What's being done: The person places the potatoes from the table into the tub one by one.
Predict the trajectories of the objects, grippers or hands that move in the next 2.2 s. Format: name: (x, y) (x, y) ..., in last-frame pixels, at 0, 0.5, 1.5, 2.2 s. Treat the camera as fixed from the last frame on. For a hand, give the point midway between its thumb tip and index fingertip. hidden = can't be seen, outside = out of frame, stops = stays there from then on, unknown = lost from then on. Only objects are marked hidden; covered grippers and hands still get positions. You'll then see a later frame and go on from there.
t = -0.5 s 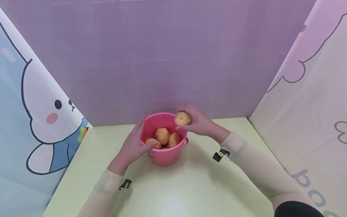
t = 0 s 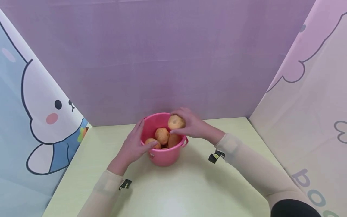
round yellow-brown potato: (176, 122) (171, 125) (165, 129) (164, 136)
right hand: (169, 125) (164, 129) (158, 132) (159, 131)

